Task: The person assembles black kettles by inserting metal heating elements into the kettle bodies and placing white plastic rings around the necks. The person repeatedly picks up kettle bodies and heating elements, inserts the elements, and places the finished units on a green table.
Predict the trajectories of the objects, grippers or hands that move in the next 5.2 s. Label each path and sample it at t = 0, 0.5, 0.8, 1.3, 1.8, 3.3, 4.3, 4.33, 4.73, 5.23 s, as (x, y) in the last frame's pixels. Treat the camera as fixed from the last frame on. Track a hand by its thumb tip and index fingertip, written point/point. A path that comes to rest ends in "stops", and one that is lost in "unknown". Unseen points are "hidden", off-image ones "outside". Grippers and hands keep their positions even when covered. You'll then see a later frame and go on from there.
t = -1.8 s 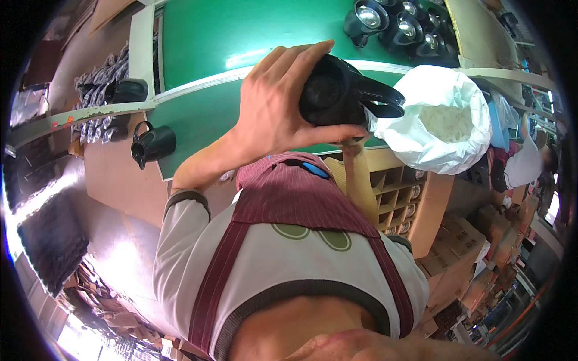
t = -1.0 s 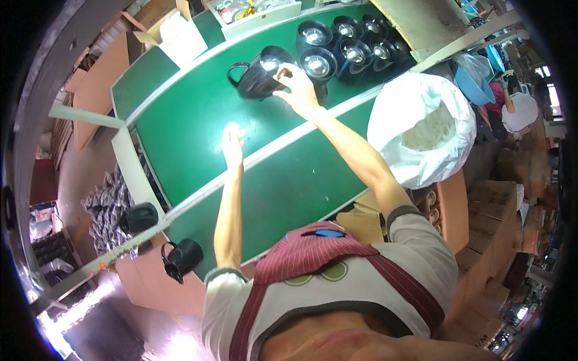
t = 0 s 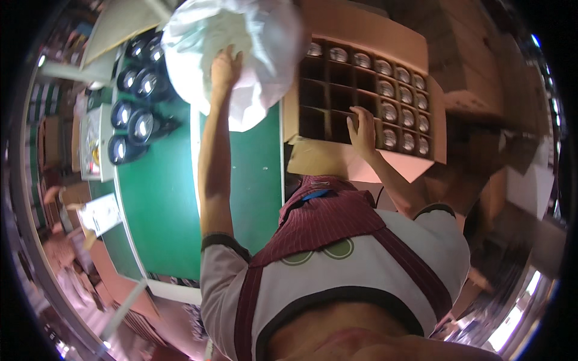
black kettle body: (204, 309) (204, 309) (204, 309) (204, 309) (204, 309) (170, 281) (182, 181) (173, 184) (147, 149) (153, 143)
shiny silver liner: (338, 55) (345, 55) (341, 58) (295, 138) (247, 195) (206, 206) (158, 163) (157, 162) (144, 149) (145, 144)
white plastic ring: hidden (217, 61) (233, 120) (254, 145) (220, 210) hidden hidden hidden hidden hidden
left hand: (240, 52)/(234, 45) (228, 53)/(223, 52) (236, 115)/(234, 111) (251, 151)/(241, 140) (232, 217)/(212, 211) (183, 283)/(166, 285) (182, 201)/(177, 198) (175, 199)/(173, 195) (199, 182)/(202, 176) (214, 161)/(210, 156)
right hand: (349, 119)/(353, 109) (337, 59)/(344, 52) (331, 66)/(342, 47) (319, 137)/(306, 107) (273, 162)/(256, 159) (205, 180)/(204, 192) (214, 159)/(201, 149) (204, 164)/(193, 153) (157, 158)/(149, 150) (260, 167)/(254, 158)

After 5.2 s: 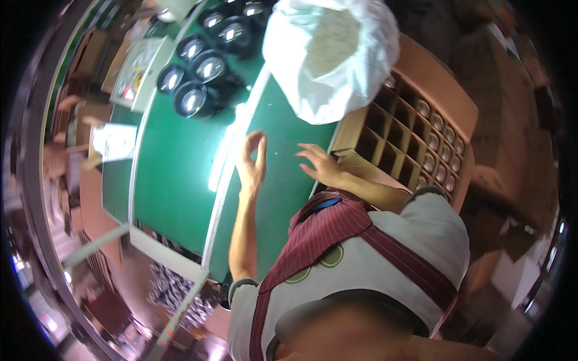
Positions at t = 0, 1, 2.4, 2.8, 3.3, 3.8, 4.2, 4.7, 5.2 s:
black kettle body: (232, 290) (232, 290) (232, 290) (232, 290) (232, 290) (232, 289) (235, 268) (255, 255) (246, 269)
shiny silver liner: (389, 81) (385, 79) (283, 210) (251, 248) (251, 254) (254, 241) (269, 209) hidden hidden
white plastic ring: hidden hidden (260, 242) (239, 253) (232, 256) (245, 243) hidden hidden hidden
bunch of white plastic rings: hidden (310, 53) (255, 256) (245, 288) (253, 285) (239, 296) (239, 311) (257, 283) (248, 295)
left hand: (267, 141)/(263, 135) (323, 49)/(314, 46) (252, 244)/(244, 243) (241, 275)/(231, 276) (248, 278)/(231, 277) (237, 290)/(226, 303) (241, 298)/(207, 293) (257, 276)/(226, 254) (250, 282)/(217, 263)
right hand: (304, 164)/(301, 154) (381, 83)/(389, 74) (305, 193)/(283, 187) (254, 219)/(251, 231) (245, 223)/(255, 248) (253, 213)/(256, 226) (270, 187)/(259, 199) unknown

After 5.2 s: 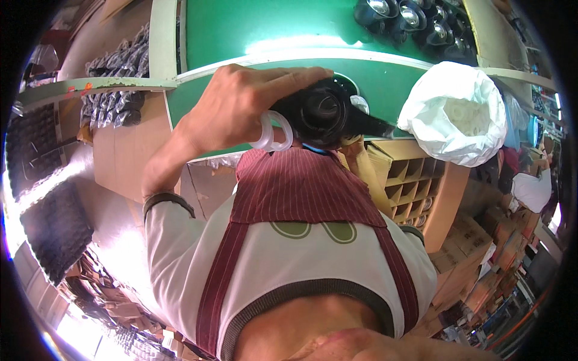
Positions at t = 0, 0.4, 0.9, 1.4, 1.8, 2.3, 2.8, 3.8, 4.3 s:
black kettle body: (325, 110) (329, 98) (335, 34) outside outside outside outside hidden hidden
bunch of white plastic rings: (272, 132) (278, 124) (273, 56) (269, 111) (279, 104) (311, 113) hidden hidden hidden
left hand: (282, 126)/(324, 71) (288, 122)/(320, 53) (296, 51)/(286, 23) (277, 107)/(278, 106) (283, 99)/(287, 102) (317, 110)/(317, 104) (455, 103)/(450, 86) (279, 248)/(282, 250) (217, 245)/(218, 244)

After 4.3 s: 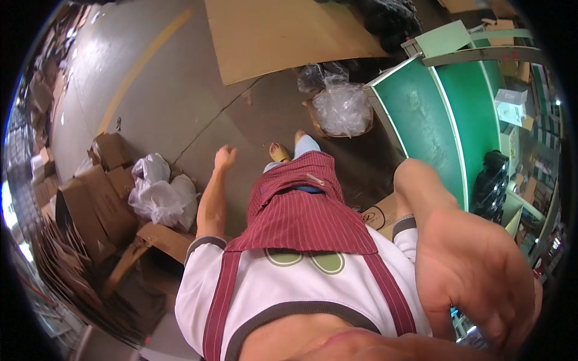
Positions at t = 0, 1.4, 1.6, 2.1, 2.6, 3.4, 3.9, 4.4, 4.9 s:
large cardboard sheet: (284, 36) (269, 26) (260, 29) (273, 2) stops
bunch of black kettle bodies: hidden outside outside outside (349, 32) (418, 82) (438, 134) (442, 150) (444, 111)
left hand: (236, 149)/(232, 150) (222, 77)/(227, 81) (200, 81)/(203, 86) (222, 75)/(222, 81) (222, 79)/(221, 82) (254, 66)/(253, 68) (261, 56)/(259, 57) (268, 51)/(266, 51) (285, 4)/outside
right hand: outside (325, 69)/(326, 72) (301, 75)/(301, 79) (340, 42)/(361, 52) (345, 53)/(359, 51) (410, 129)/(430, 120) (451, 162)/(466, 154) (454, 156)/(462, 173) (389, 44)/(401, 41)

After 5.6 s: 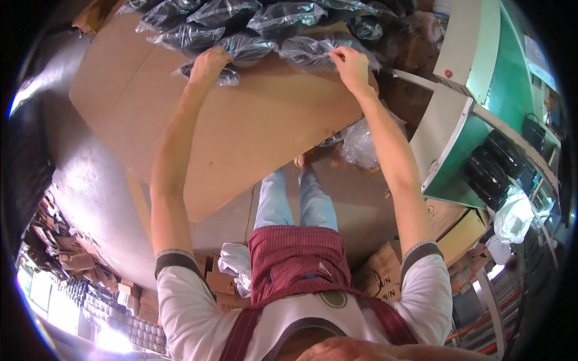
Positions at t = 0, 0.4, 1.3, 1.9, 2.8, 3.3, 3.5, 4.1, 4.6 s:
bunch of clear plastic bags: (312, 51) (280, 83) (287, 48) (313, 44) (272, 54) (286, 97) (323, 160) (367, 136) (374, 134)
left hand: (227, 61)/(229, 58) (285, 129)/(288, 120) (212, 79)/(212, 74) (199, 46)/(200, 45) (222, 16)/(219, 15) (296, 136)/(293, 97) (325, 176)/(323, 165) (333, 184)/(333, 172) (312, 179)/(317, 170)
right hand: (332, 54)/(335, 53) (298, 129)/(300, 97) (312, 27)/(312, 15) (343, 16)/(341, 12) (307, 43)/(305, 42) (300, 150)/(296, 121) (332, 205)/(366, 161) (362, 138)/(370, 136) (357, 133)/(364, 126)

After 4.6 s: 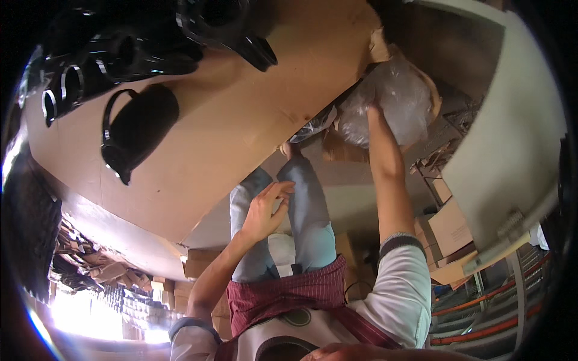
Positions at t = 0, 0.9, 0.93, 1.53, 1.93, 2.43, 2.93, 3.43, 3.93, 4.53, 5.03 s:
large cardboard sheet: (190, 126) (156, 150) (147, 150) (138, 165) (118, 159) stops
bunch of clear plastic bags: (387, 104) (377, 133) stops
clear plastic bag: hidden hidden hidden (162, 47) (162, 47) (160, 47) (110, 86) (131, 39) (99, 30) hidden hidden
clear plastic bag: hidden hidden hidden (102, 100) (102, 100) (102, 100) (115, 103) (97, 115) (78, 114) (47, 124) (34, 167)
left hand: (283, 202)/(291, 187) (231, 189)/(239, 183) (227, 194)/(234, 189) (198, 232)/(202, 225) (230, 234)/(235, 221) (177, 249)/(177, 231) (116, 112)/(101, 85) (88, 113)/(75, 105) (56, 123)/(56, 122) (48, 132)/(42, 125) (42, 164)/(33, 144)
right hand: (361, 103)/(369, 91) (367, 61)/(382, 56) (362, 76)/(377, 72) (286, 188)/(295, 180) (288, 126)/(302, 115) (188, 57)/(202, 24) (150, 83)/(157, 76) (134, 19)/(136, 13) outside (58, 45)/(58, 42) unknown

